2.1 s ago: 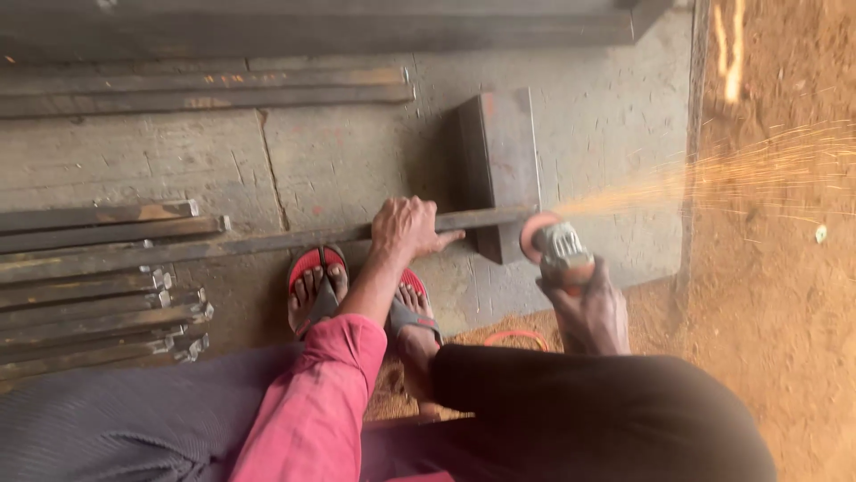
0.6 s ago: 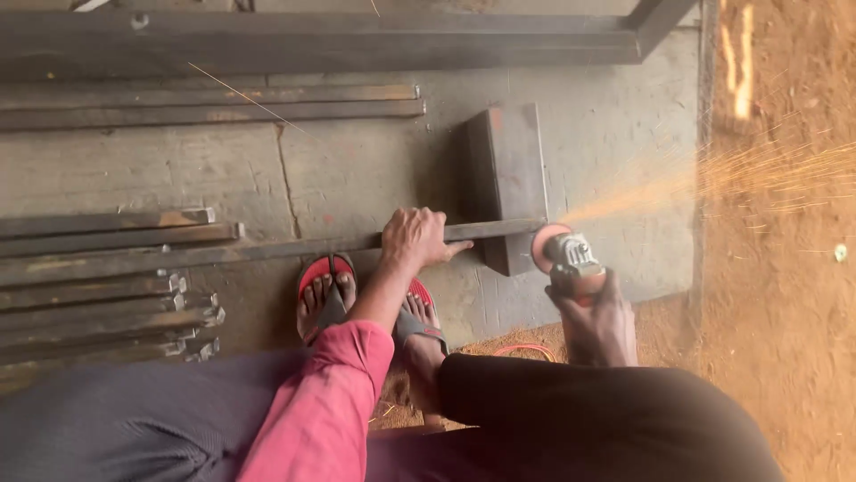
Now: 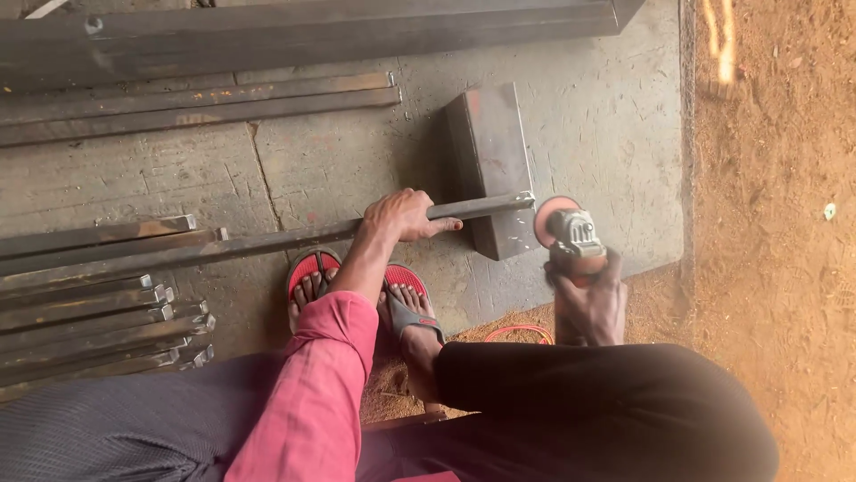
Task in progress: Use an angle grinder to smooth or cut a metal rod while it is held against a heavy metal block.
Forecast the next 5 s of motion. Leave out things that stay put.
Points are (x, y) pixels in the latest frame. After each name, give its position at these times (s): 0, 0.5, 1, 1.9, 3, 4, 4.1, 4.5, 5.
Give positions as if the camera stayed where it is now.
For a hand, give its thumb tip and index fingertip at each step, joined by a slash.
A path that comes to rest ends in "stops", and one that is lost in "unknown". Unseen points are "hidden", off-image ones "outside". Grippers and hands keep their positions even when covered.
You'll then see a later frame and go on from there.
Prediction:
orange angle grinder: (578, 256) (578, 251) (570, 254) (565, 261) (557, 265) (557, 251) (559, 258) (568, 264) (578, 261)
left hand: (462, 233)/(429, 224) (461, 237)/(427, 228) (451, 232)/(423, 214) (428, 217)/(425, 204) (435, 231)/(424, 203) (439, 240)/(425, 208) (438, 236)/(421, 212) (424, 220)/(424, 215) (424, 218)/(422, 219)
right hand: (551, 268)/(598, 245) (552, 263)/(596, 246) (542, 268)/(596, 246) (536, 277)/(583, 262) (530, 284)/(573, 263) (527, 267)/(573, 254) (532, 275)/(576, 259) (546, 275)/(582, 266) (550, 273)/(589, 266)

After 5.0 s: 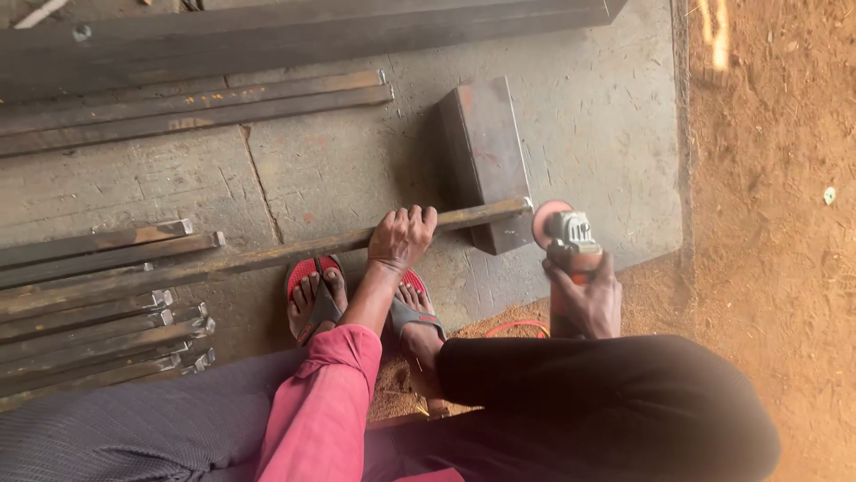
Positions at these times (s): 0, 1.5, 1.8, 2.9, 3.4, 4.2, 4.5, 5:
orange angle grinder: (576, 254) (576, 232) (572, 235) (563, 241) (563, 254) (597, 256) (588, 271) (582, 266)
long square metal rod: (266, 256) (266, 255) (262, 254) (263, 248) (263, 247) (270, 251) (261, 255) (252, 269)
left hand: (421, 216)/(419, 218) (421, 215)/(421, 212) (424, 216)/(420, 210) (452, 228)/(427, 200) (455, 225)/(426, 207) (452, 220)/(437, 201) (447, 220)/(427, 206) (448, 217)/(419, 207)
right hand: (548, 267)/(587, 259) (550, 246)/(592, 229) (542, 250)/(583, 239) (537, 258)/(581, 236) (535, 272)/(579, 252) (585, 229)/(585, 221) (578, 228)/(576, 230) (575, 232)/(569, 229)

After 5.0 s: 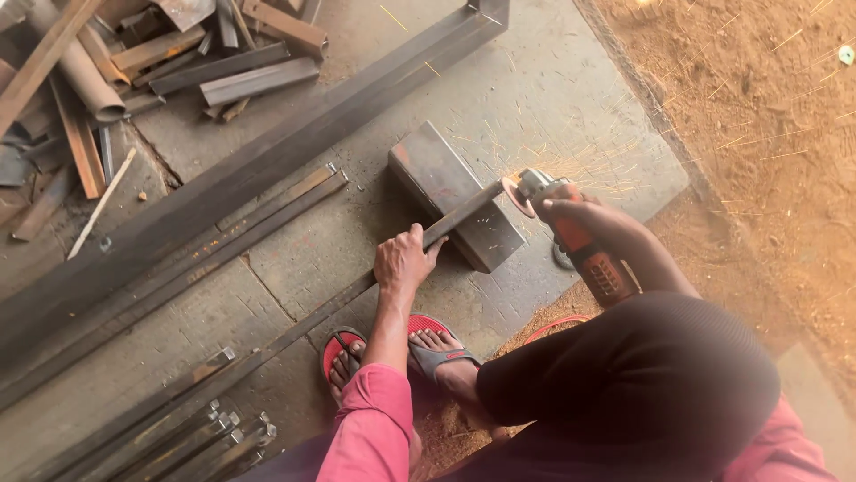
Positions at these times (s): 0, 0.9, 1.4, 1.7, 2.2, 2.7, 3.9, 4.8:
orange angle grinder: (578, 238) (564, 215) (552, 221) (568, 218) (560, 220) (555, 219) (565, 211) (557, 217)
long square metal rod: (290, 335) (298, 313) stops
left hand: (444, 237)/(416, 238) (455, 230)/(422, 235) (459, 236)/(426, 239) (460, 235)/(428, 237) (458, 234)/(427, 237) (458, 235)/(420, 215) (462, 239)/(428, 238) (457, 236)/(425, 238)
right hand: (552, 210)/(556, 209) (544, 240)/(579, 211) (537, 247)/(571, 216) (553, 246)/(591, 202) (546, 245)/(578, 201) (537, 247)/(575, 208) (549, 238)/(594, 185) (537, 243)/(578, 202)

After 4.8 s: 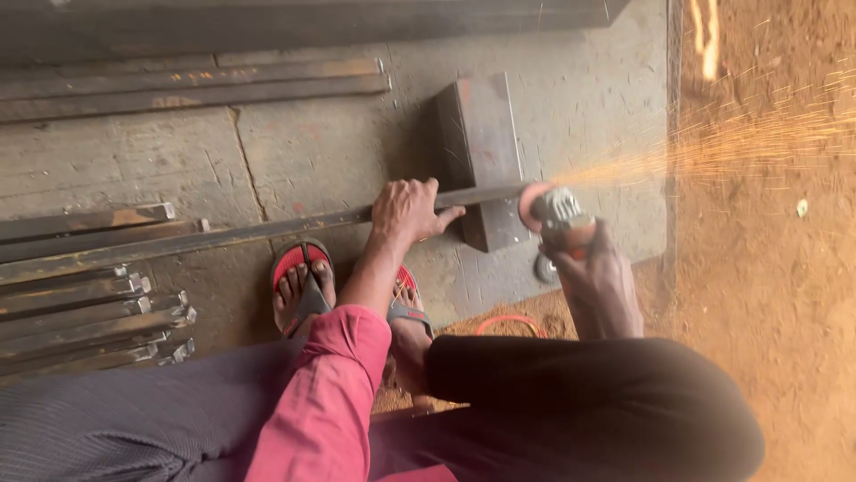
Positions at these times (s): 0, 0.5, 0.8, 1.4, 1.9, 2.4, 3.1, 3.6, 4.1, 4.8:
left hand: (464, 211)/(427, 199) (465, 214)/(425, 200) (465, 210)/(427, 199) (464, 208)/(427, 194) (465, 212)/(427, 200) (462, 220)/(437, 200) (451, 218)/(441, 207) (440, 202)/(439, 207) (441, 197)/(438, 206) (437, 194)/(435, 203)
right hand: (545, 249)/(589, 224) (539, 246)/(583, 221) (545, 248)/(591, 220) (548, 253)/(596, 233) (541, 248)/(585, 224) (540, 247)/(588, 233) (548, 260)/(587, 242) (557, 254)/(591, 250) (551, 249)/(591, 242) (543, 248)/(592, 228)

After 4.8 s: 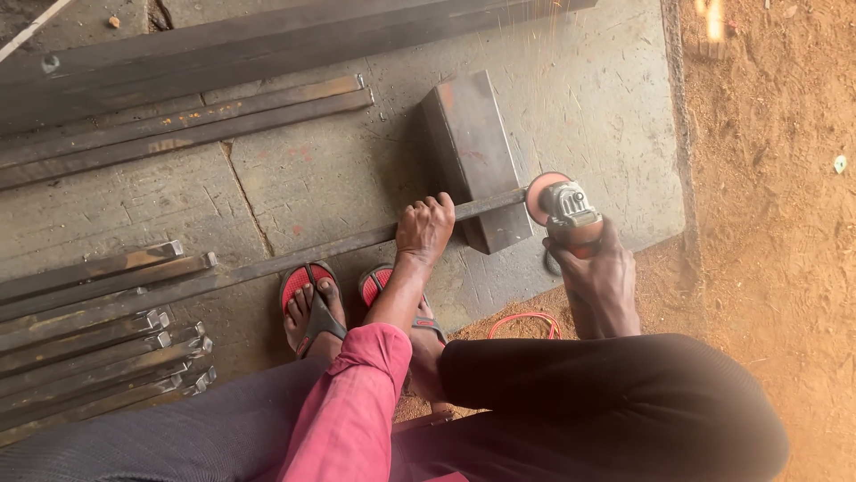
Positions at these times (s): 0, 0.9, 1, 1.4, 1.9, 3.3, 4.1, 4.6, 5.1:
orange angle grinder: (575, 228) (585, 230) (587, 231) (576, 243) (576, 238) (603, 252) (579, 211) (576, 200) (573, 209)
left hand: (439, 200)/(437, 209) (446, 222)/(439, 217) (444, 220)/(438, 217) (445, 221)/(440, 216) (452, 214)/(440, 204) (441, 209)/(437, 208) stops
right hand: (549, 245)/(600, 220) (558, 245)/(601, 233) (559, 244)/(601, 236) (553, 263)/(593, 246) (556, 259)/(594, 235) (579, 222)/(580, 210) (550, 223)/(591, 205) (547, 214)/(594, 186) (546, 223)/(601, 195)

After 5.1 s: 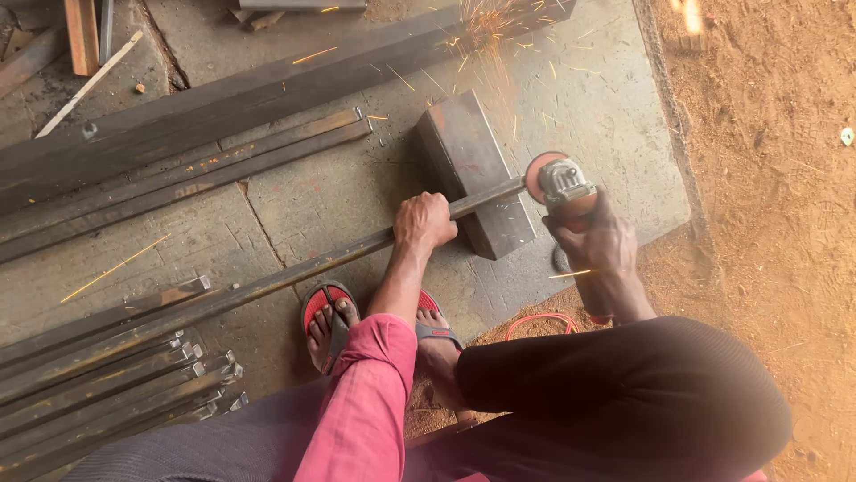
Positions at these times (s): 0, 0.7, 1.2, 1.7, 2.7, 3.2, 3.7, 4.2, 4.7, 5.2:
orange angle grinder: (572, 208) (574, 214) (574, 218) (565, 217) (551, 215) (566, 226) (575, 252) (551, 260) (572, 284) (549, 271)
long square metal rod: (278, 280) (280, 283) (280, 279) (277, 280) (267, 280) (268, 285) (277, 288) (289, 280) (302, 268) (293, 276)
left hand: (441, 221)/(438, 219) (440, 213)/(439, 217) (438, 209)/(438, 214) (440, 210)/(439, 213) (440, 208)/(440, 211) (438, 213)/(435, 214) (444, 220)/(431, 203) (428, 230)/(415, 228) (434, 219)/(415, 211) (427, 228)/(412, 226)
right hand: (547, 224)/(599, 190) (548, 230)/(594, 199) (547, 237)/(598, 197) (541, 236)/(587, 204) (536, 247)/(535, 236) (545, 243)/(587, 221) (557, 225)/(556, 226) (543, 231)/(546, 227) (563, 251)/(563, 243) (541, 241)/(542, 235)

